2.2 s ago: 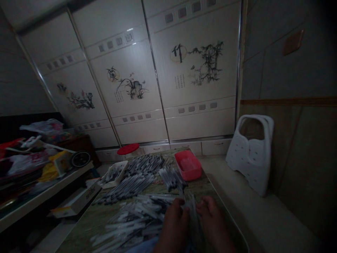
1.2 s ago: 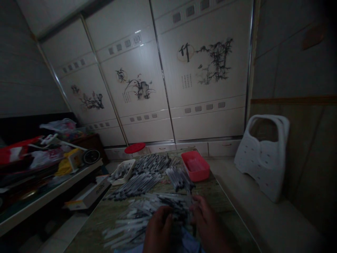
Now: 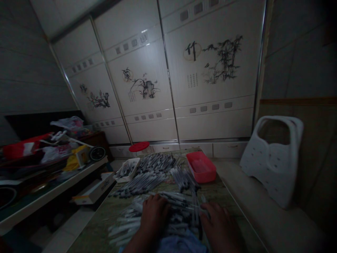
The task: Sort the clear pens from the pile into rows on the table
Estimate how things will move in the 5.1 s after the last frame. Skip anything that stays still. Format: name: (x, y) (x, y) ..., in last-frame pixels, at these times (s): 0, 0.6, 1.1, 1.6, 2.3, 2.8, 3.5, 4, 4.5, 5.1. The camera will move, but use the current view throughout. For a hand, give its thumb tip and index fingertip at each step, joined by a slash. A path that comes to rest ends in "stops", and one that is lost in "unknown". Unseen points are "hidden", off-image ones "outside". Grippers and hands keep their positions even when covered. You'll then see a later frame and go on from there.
clear pen with dark tip: hidden hidden hidden hidden hidden (156, 174) (188, 195) (187, 203) (184, 203) hidden
left hand: (168, 206)/(168, 207) (174, 195)/(174, 198) (172, 198)/(172, 199) (170, 197)/(170, 196) (161, 184)/(159, 180) (166, 181)/(163, 178) (191, 200)/(193, 203) (180, 188)/(183, 189) (180, 189)/(182, 191) (175, 192)/(173, 189)
right hand: (204, 213)/(201, 209) (209, 211)/(204, 206) (199, 216)/(196, 209) (200, 218)/(196, 206) (206, 208)/(203, 202) (206, 205)/(203, 200) (194, 201)/(186, 211) (194, 205)/(186, 221) (188, 210)/(187, 222) unknown

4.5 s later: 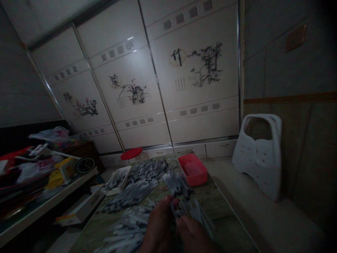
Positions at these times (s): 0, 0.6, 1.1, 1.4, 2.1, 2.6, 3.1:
left hand: (169, 197)/(172, 199) (164, 202)/(163, 197) (173, 207)/(179, 212) (165, 204)/(168, 204) (166, 205)/(170, 208) (168, 207)/(173, 217) (169, 207)/(172, 217)

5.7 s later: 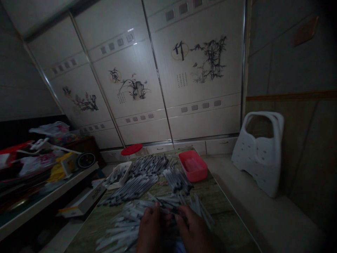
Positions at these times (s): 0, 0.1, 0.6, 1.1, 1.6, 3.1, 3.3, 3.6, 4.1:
clear pen with dark tip: hidden hidden hidden hidden hidden (145, 182) (149, 182) (179, 196) (181, 207)
bunch of clear pen barrels: (183, 204) (184, 205) (185, 204) (195, 207) hidden hidden hidden hidden hidden
frosted pen with black grip: (166, 205) (166, 207) (143, 203) hidden hidden hidden hidden hidden hidden
left hand: (161, 200)/(162, 212) (163, 202)/(165, 213) (138, 197)/(142, 202) (166, 209)/(169, 200) (162, 218)/(169, 216) (147, 188)/(144, 186) (153, 183)/(150, 189) (180, 208)/(177, 217) (171, 193)/(180, 198)
right hand: (179, 216)/(175, 210) (179, 218)/(175, 222) (189, 215)/(184, 211) (201, 200)/(197, 200) (199, 202)/(196, 202) (199, 199)/(195, 200) (195, 200)/(192, 202) (186, 201)/(181, 210) (183, 208)/(178, 225)

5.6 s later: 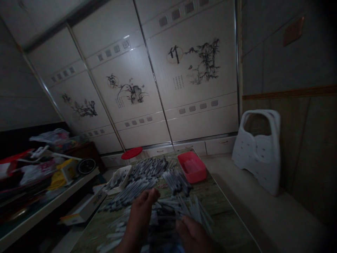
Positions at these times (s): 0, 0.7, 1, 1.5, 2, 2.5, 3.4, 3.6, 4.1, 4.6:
left hand: (155, 190)/(158, 196) (171, 208)/(176, 213) (159, 200)/(164, 201) (159, 201)/(162, 199) (165, 204)/(167, 211) (165, 206)/(165, 215) (162, 208)/(160, 219) (161, 207)/(160, 219) stops
right hand: (177, 221)/(179, 238) (178, 212)/(175, 228) (183, 207)/(176, 225) (180, 210)/(178, 229) (180, 211)/(180, 228) (180, 210)/(180, 229) (175, 215)/(177, 231) (177, 212)/(176, 232) (174, 214)/(176, 232) (176, 212)/(176, 226)

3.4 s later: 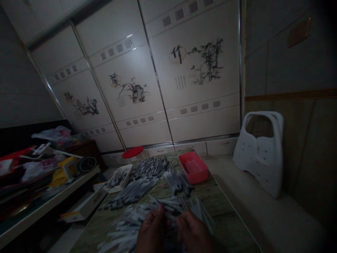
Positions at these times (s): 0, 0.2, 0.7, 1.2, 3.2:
frosted pen with black grip: (165, 207) (164, 206) (164, 207) (164, 208) (130, 212)
left hand: (165, 207)/(162, 219) (163, 207)/(162, 219) (161, 205)/(162, 219) (162, 206)/(163, 219) (131, 209)/(132, 211)
right hand: (178, 215)/(179, 231) (180, 212)/(178, 232) (177, 214)/(178, 232) (179, 212)/(178, 226) (178, 217)/(179, 223)

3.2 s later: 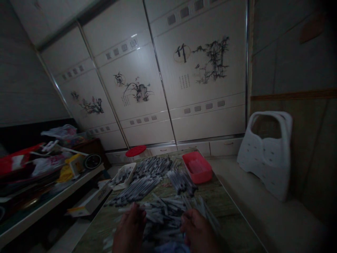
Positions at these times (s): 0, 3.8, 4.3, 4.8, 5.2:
clear pen with dark tip: hidden (172, 177) (174, 184) (179, 198) (173, 214)
bunch of clear pen barrels: (187, 205) (200, 203) (201, 205) hidden hidden
left hand: (136, 206)/(137, 208) (175, 176)/(172, 174) unknown
right hand: (182, 216)/(183, 222) (206, 200)/(203, 203) (206, 200)/(202, 205) (191, 206)/(186, 221) (181, 217)/(173, 233)

